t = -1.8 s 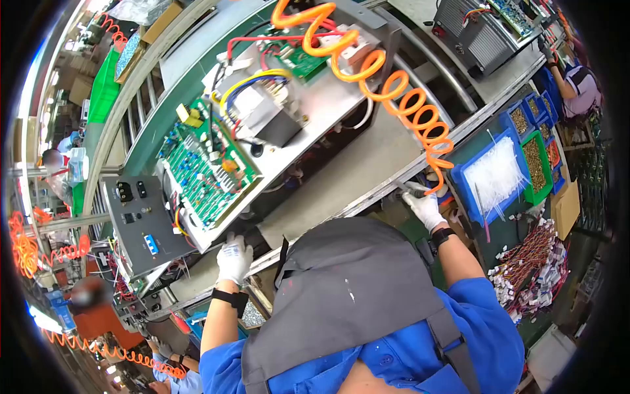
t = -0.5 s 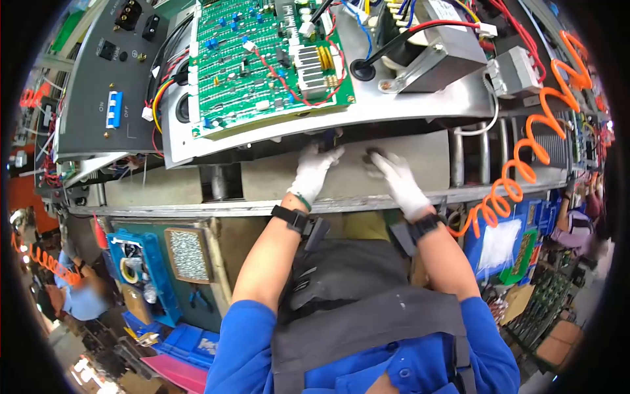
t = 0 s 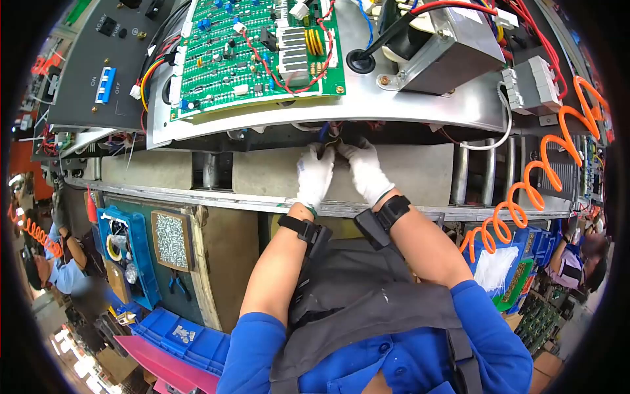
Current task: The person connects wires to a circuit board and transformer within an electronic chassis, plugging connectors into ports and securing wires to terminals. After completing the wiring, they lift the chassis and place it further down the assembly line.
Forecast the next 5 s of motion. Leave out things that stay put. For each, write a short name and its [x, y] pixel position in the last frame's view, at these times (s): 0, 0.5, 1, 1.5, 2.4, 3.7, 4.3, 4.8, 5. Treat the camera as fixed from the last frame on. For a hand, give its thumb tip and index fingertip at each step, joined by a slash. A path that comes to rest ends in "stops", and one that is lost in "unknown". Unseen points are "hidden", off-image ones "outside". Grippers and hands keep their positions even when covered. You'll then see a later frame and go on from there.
thin yellow wire: [333, 144] [359, 160] [362, 171] [344, 148] [343, 162] [375, 147] [374, 148] [374, 142] [374, 142]
left hand: [330, 150]/[323, 150] [334, 175]/[331, 154] [360, 176]/[348, 174] [350, 164]/[341, 166] [331, 188]/[331, 189] [315, 187]/[317, 186] [315, 184]/[315, 187] [254, 130]/[252, 131] [257, 163]/[258, 156]
right hand: [338, 146]/[339, 140] [362, 179]/[361, 164] [374, 179]/[370, 169] [360, 168]/[366, 154] [339, 181]/[350, 174] [390, 138]/[394, 132] [390, 140]/[392, 137] [337, 175]/[357, 161] [284, 166]/[291, 151]

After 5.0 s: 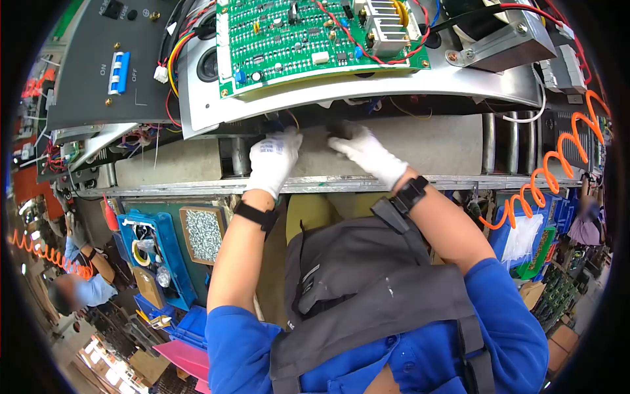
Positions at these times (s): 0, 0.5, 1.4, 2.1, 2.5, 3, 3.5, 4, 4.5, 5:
orange coiled air hose: [559, 167] [559, 167] [559, 167] [559, 167] [559, 167] hidden hidden hidden [558, 34] hidden
grey sleeved cable with connector: [539, 110] [539, 110] [539, 110] [539, 110] [532, 109] [551, 73] [541, 59] [545, 62] [531, 35] [526, 26]
left hand: [296, 143]/[295, 136] [320, 145]/[316, 137] [297, 125]/[289, 123] [291, 123]/[290, 112] [523, 199]/[550, 127] unknown
right hand: [329, 144]/[331, 128] [333, 141]/[331, 142] [383, 127]/[375, 123] [503, 132]/[501, 124] [572, 154]/[556, 143] unknown

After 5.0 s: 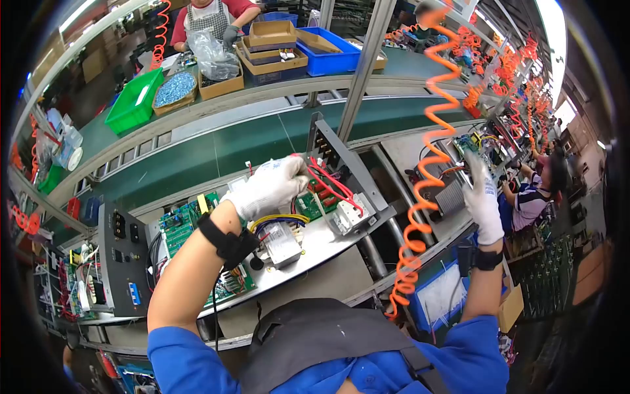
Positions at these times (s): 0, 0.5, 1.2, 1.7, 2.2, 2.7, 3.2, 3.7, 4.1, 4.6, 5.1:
orange coiled air hose: [433, 163] [397, 124] stops
red, black and green wire bundle with white connector: hidden hidden [273, 197] [222, 203] [221, 194] [219, 196] [222, 197] [230, 164] [287, 147] [270, 166] [240, 167]
thick red wires: [333, 185] [302, 148] hidden hidden hidden hidden hidden hidden [330, 182] stops
left hand: [305, 183]/[302, 183] [286, 170]/[284, 167] [268, 180]/[251, 184] [188, 215]/[183, 204] [201, 232]/[201, 212] [199, 235]/[198, 213] [200, 235]/[199, 215] [214, 176]/[217, 169] [309, 153]/[310, 150] [263, 139]/[265, 116] [259, 164]/[246, 133]
right hand: [469, 185]/[471, 155] [309, 190]/[310, 168] [295, 177]/[290, 180] [308, 181]/[303, 178] [309, 182]/[305, 183] [305, 183]/[304, 184] [308, 186]/[304, 185] [305, 191]/[304, 181] [293, 128]/[286, 122] [272, 125]/[262, 118] [249, 121]/[244, 135]

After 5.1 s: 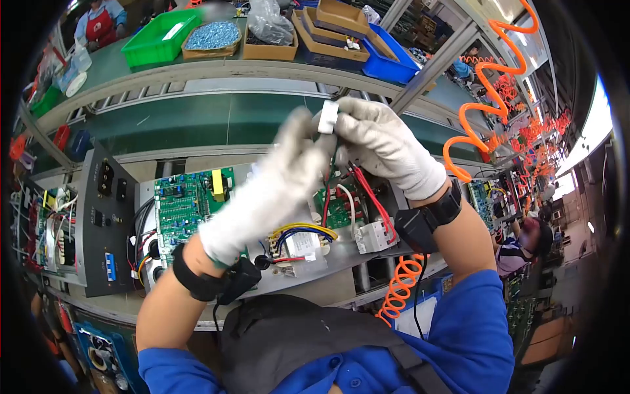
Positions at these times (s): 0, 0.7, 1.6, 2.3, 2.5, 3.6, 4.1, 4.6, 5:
red, black and green wire bundle with white connector: [329, 177] [347, 219] [349, 218] [351, 217] [350, 219] [347, 216] stops
thick red wires: [374, 199] [374, 199] [374, 199] hidden hidden [383, 194] [399, 195] [395, 174] [395, 174]
white sleeved cable with connector: [282, 191] [282, 191] [282, 191] [282, 191] [282, 191] [282, 191] [282, 191] [259, 148] [238, 121]
green wires with white connector: hidden hidden hidden hidden hidden hidden hidden [287, 187] [268, 189]
left hand: [331, 170]/[314, 122] [320, 272]/[329, 229] [319, 271]/[331, 227] [320, 271]/[332, 227] [319, 270]/[332, 226] [227, 284]/[230, 254] [234, 228]/[242, 191] [247, 153]/[252, 158] [222, 118]/[219, 124]
right hand: [345, 117]/[323, 128] [336, 198]/[338, 191] [335, 199]/[332, 185] [336, 196]/[333, 186] [336, 199]/[328, 190] [357, 161]/[360, 157] [409, 182]/[407, 198] [309, 197]/[295, 175] [255, 172]/[250, 170]

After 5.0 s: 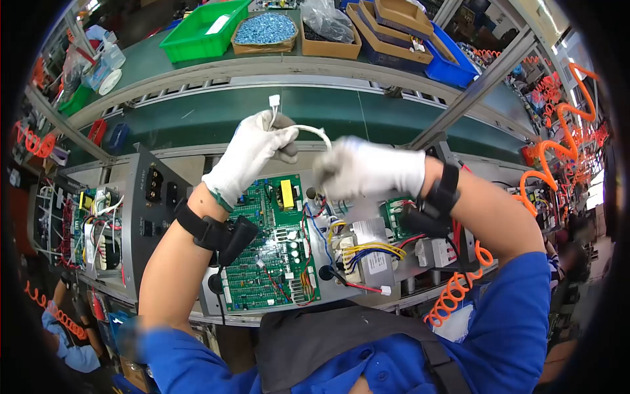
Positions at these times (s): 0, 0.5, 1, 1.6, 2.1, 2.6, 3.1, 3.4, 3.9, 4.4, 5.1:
white sleeved cable with connector: [309, 129] [318, 148] [326, 166] [325, 131] [307, 155] [327, 146] [363, 133] [377, 135] stops
green wires with white connector: [342, 204] [343, 157] [346, 166] [346, 166] [346, 166] [344, 162] hidden hidden hidden hidden hidden
yellow and blue wires with white connector: hidden hidden hidden [338, 170] [325, 174] [325, 162] [341, 167] stops
twisted blue wire: [320, 234] [320, 234] [320, 234] [320, 234] [320, 234] [320, 234] [320, 236] [306, 256] [297, 232] [329, 252] [340, 249]
left hand: [295, 127]/[291, 133] [331, 214]/[350, 197] [344, 156]/[337, 170] [319, 145]/[327, 155] [305, 165]/[292, 163] [308, 183]/[305, 184] [303, 231]/[309, 219] [294, 245]/[290, 238] [268, 227]/[271, 221] [252, 290]/[252, 269] [249, 286]/[249, 275]
right hand: [333, 189]/[325, 184] [344, 126]/[349, 117] [389, 157]/[389, 161] [340, 160]/[330, 162] [325, 153]/[323, 148] [329, 158]/[346, 146] [382, 138]/[377, 133] [309, 273]/[308, 255] [297, 240]/[308, 244] [299, 233]/[319, 232] [309, 228]/[317, 221]

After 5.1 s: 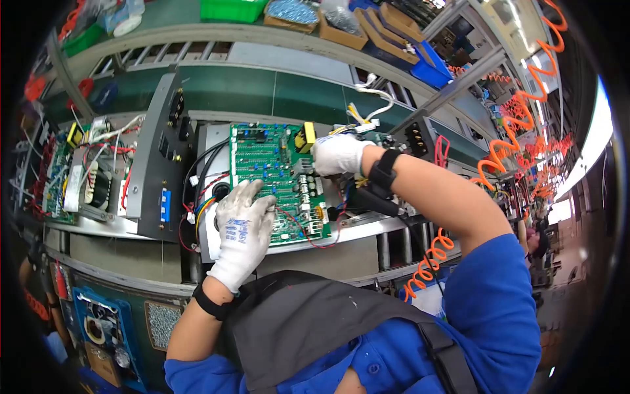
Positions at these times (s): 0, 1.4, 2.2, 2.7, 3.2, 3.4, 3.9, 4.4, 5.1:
yellow and blue wires with white connector: [352, 118] [352, 118] [352, 118] [352, 118] [343, 113] [351, 99] [351, 104] [358, 116] [358, 116]
thin twisted red and black wire with white connector: [323, 246] hidden [289, 178] [420, 114] [370, 161] [371, 161] [368, 163] [367, 162] hidden
twisted blue wire: [345, 192] [340, 172] [340, 172] [340, 172] [340, 172] [340, 172] [340, 172] [340, 172] hidden
black-sleeved red wire with white connector: [376, 210] [376, 210] [376, 210] [376, 210] [376, 210] [376, 210] [376, 210] [392, 221] [343, 177]
left hand: [268, 216]/[270, 202] [268, 200]/[271, 188] [275, 178]/[278, 173] [352, 139]/[358, 137] [344, 110]/[344, 110] [340, 100]/[340, 100] [338, 102]/[338, 104] [391, 225]/[394, 205] [324, 136]/[312, 154]
right hand: [321, 169]/[327, 165] [286, 198]/[292, 192] [298, 182]/[297, 176] [428, 75]/[422, 77] [384, 136]/[388, 136] [384, 135]/[390, 137] [380, 139]/[387, 138] [389, 116]/[393, 117] [329, 155]/[328, 161]

